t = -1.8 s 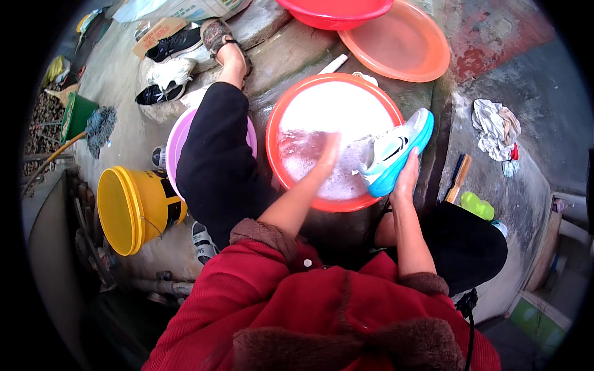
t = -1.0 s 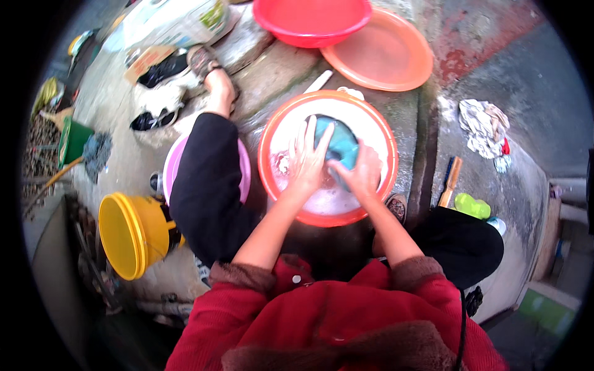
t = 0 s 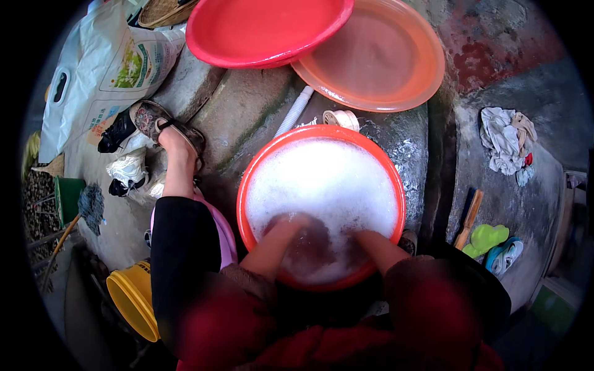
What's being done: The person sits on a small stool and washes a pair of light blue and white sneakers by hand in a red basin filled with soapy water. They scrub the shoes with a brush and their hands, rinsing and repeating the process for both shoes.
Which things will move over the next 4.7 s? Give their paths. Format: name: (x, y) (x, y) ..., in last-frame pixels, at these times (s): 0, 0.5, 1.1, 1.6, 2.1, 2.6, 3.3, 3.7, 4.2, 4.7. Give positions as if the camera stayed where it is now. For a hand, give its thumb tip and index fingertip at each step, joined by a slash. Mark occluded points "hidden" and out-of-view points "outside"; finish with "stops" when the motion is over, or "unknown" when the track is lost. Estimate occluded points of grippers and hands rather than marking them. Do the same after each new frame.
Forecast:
light blue and white sneaker: (321, 212) (319, 197) (315, 235) (318, 222) (317, 220) (317, 218) (321, 234) (320, 231) (317, 226) (314, 220)
left hand: (307, 224)/(304, 221) (302, 215)/(315, 170) (299, 238)/(305, 210) (305, 233)/(306, 215) (308, 216)/(302, 203) (300, 224)/(313, 188) (302, 241)/(313, 216) (305, 251)/(311, 224) (305, 225)/(309, 195) (305, 223)/(309, 194)
right hand: (341, 234)/(334, 214) (332, 219)/(330, 177) (327, 250)/(324, 222) (335, 232)/(330, 217) (339, 222)/(339, 205) (328, 233)/(327, 205) (341, 240)/(332, 224) (334, 237)/(334, 225) (339, 209)/(332, 187) (335, 228)/(322, 204)

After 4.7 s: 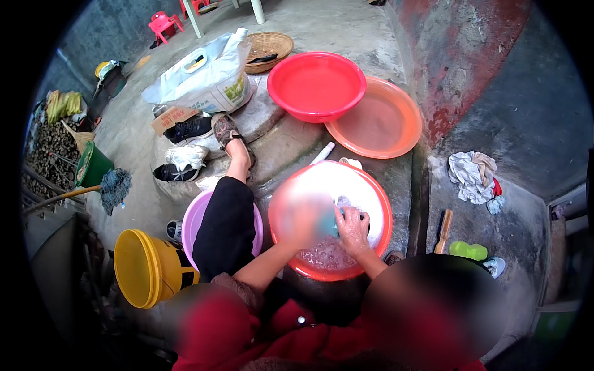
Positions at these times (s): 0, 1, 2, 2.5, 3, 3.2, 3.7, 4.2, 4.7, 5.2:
light blue and white sneaker: (328, 221) hidden (330, 209) (327, 243) (327, 246) (329, 240) (333, 223) (327, 233) (326, 247) (324, 242)
left hand: (319, 227)/(328, 197) (312, 258)/(318, 245) (321, 224)/(330, 189) (315, 258)/(327, 223) (321, 252)/(324, 239) (319, 253)/(321, 244) (320, 233)/(329, 208) (315, 239)/(328, 210) (313, 243)/(322, 231) (302, 250)/(303, 244)
right hand: (341, 232)/(335, 207) (337, 251)/(336, 244) (337, 226)/(338, 196) (334, 257)/(334, 231) (341, 243)/(337, 235) (335, 248)/(335, 243) (340, 236)/(340, 215) (331, 248)/(335, 221) (335, 249)/(332, 239) (321, 247)/(323, 240)

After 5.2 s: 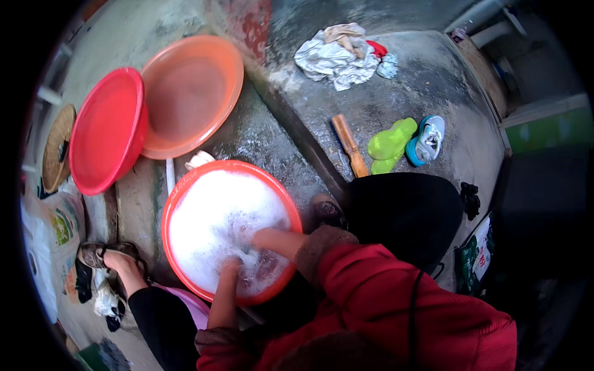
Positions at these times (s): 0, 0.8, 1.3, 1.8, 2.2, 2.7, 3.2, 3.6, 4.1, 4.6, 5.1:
light blue and white sneaker: (243, 256) (233, 256) (233, 264) (236, 276) (236, 276) (236, 276) (236, 270) (229, 256) (217, 261) (234, 247) hidden
light blue and white sneaker: (426, 141) (428, 139) (426, 116) (206, 236) (229, 247) (224, 241) (219, 228) (243, 225) (242, 235) (246, 226) hidden
left hand: (241, 264)/(236, 256) (229, 274)/(212, 243) (223, 261)/(223, 247) (237, 247)/(182, 236) (240, 256)/(207, 220) (236, 251)/(213, 220) (235, 250)/(200, 278) (232, 248)/(202, 240) (237, 242)/(204, 251) (245, 243)/(224, 240) (264, 251)/(259, 249)
right hand: (249, 250)/(245, 240) (406, 149)/(413, 137) (421, 106)/(426, 107) (227, 162)/(233, 175) (250, 201)/(242, 218) (250, 235)/(226, 213) (243, 237)/(232, 201) (251, 237)/(255, 203) (246, 245)/(238, 201) (252, 244)/(249, 213) (245, 242)/(248, 218)

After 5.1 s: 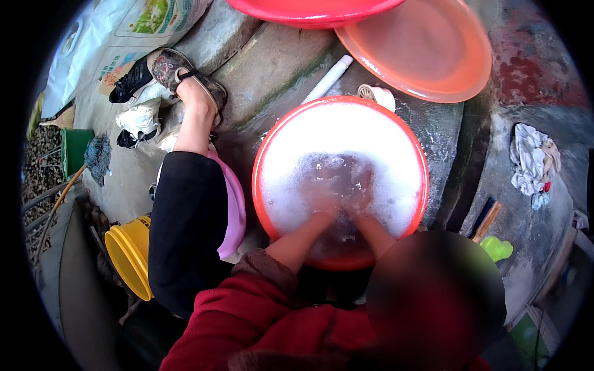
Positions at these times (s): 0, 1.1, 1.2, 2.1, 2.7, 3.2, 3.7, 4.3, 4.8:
light blue and white sneaker: hidden (312, 211) (312, 209) (315, 202) (317, 197) (313, 219) (324, 203) (327, 197) (329, 194)
light blue and white sneaker: hidden (362, 194) (362, 193) (365, 185) (367, 180) (366, 197) (361, 197) (361, 192) (361, 189)
left hand: (335, 207)/(332, 199) (338, 202)/(312, 167) (338, 202)/(313, 167) (342, 208)/(330, 199) (344, 193)/(304, 155) (341, 206)/(305, 171) (338, 205)/(322, 170) (340, 203)/(332, 196) (339, 188)/(326, 169)
right hand: (336, 190)/(356, 175) (344, 204)/(379, 172) (343, 205)/(377, 172) (337, 212)/(339, 203) (349, 190)/(389, 158) (347, 207)/(388, 179) (347, 207)/(371, 175) (343, 205)/(349, 200) (341, 185)/(356, 163)

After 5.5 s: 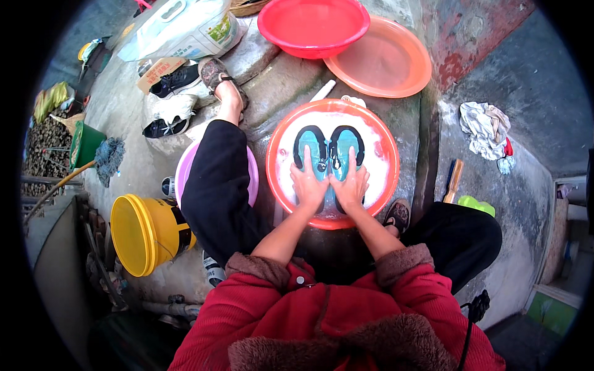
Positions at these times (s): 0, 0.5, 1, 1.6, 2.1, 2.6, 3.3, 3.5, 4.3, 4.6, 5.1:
light blue and white sneaker: (311, 165) (319, 175) (319, 173) (319, 171) (309, 162) (313, 169) hidden hidden (312, 156) (310, 162) (315, 167)
left hand: (328, 177)/(305, 148) (328, 185)/(319, 156) (331, 200)/(326, 200) (330, 170)/(312, 150) (326, 174)/(300, 142) (327, 180)/(315, 151) (325, 206)/(322, 205) (330, 197)/(321, 192) (329, 166)/(299, 136) (328, 174)/(302, 144) (329, 182)/(316, 150)
right hand: (332, 178)/(355, 149) (335, 186)/(350, 161) (330, 209)/(332, 198) (339, 167)/(356, 149) (334, 174)/(358, 144) (334, 182)/(354, 154) (330, 212)/(333, 204) (325, 207)/(328, 198) (334, 165)/(358, 135) (333, 175)/(358, 146) (336, 182)/(358, 154)

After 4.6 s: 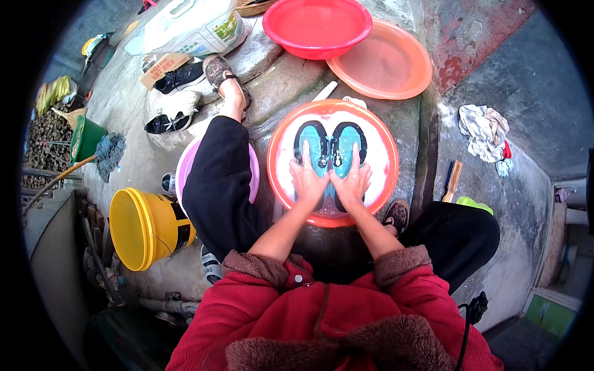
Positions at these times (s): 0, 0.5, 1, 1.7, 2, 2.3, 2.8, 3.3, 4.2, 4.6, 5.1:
light blue and white sneaker: (311, 160) (316, 164) hidden hidden hidden (314, 155) (314, 163) (316, 166) (322, 177) (325, 181) (305, 167)
light blue and white sneaker: (348, 162) (351, 170) hidden hidden hidden (350, 157) (351, 167) (350, 171) (347, 177) (346, 179) (378, 126)
left hand: (328, 173)/(303, 142) (328, 181)/(317, 149) (325, 193)/(314, 174) (340, 199)/(335, 194) (329, 181)/(316, 163) (332, 166)/(305, 135) (330, 177)/(310, 144) (328, 183)/(318, 150) (330, 208)/(329, 195) (332, 179)/(319, 162) (345, 146)/(342, 141)
right hand: (333, 174)/(359, 145) (336, 181)/(358, 154) (334, 190)/(345, 172) (325, 199)/(331, 185) (329, 178)/(344, 159) (336, 165)/(360, 138) (333, 178)/(360, 150) (337, 182)/(354, 154) (327, 211)/(333, 197) (332, 178)/(352, 155) (369, 144)/(410, 102)

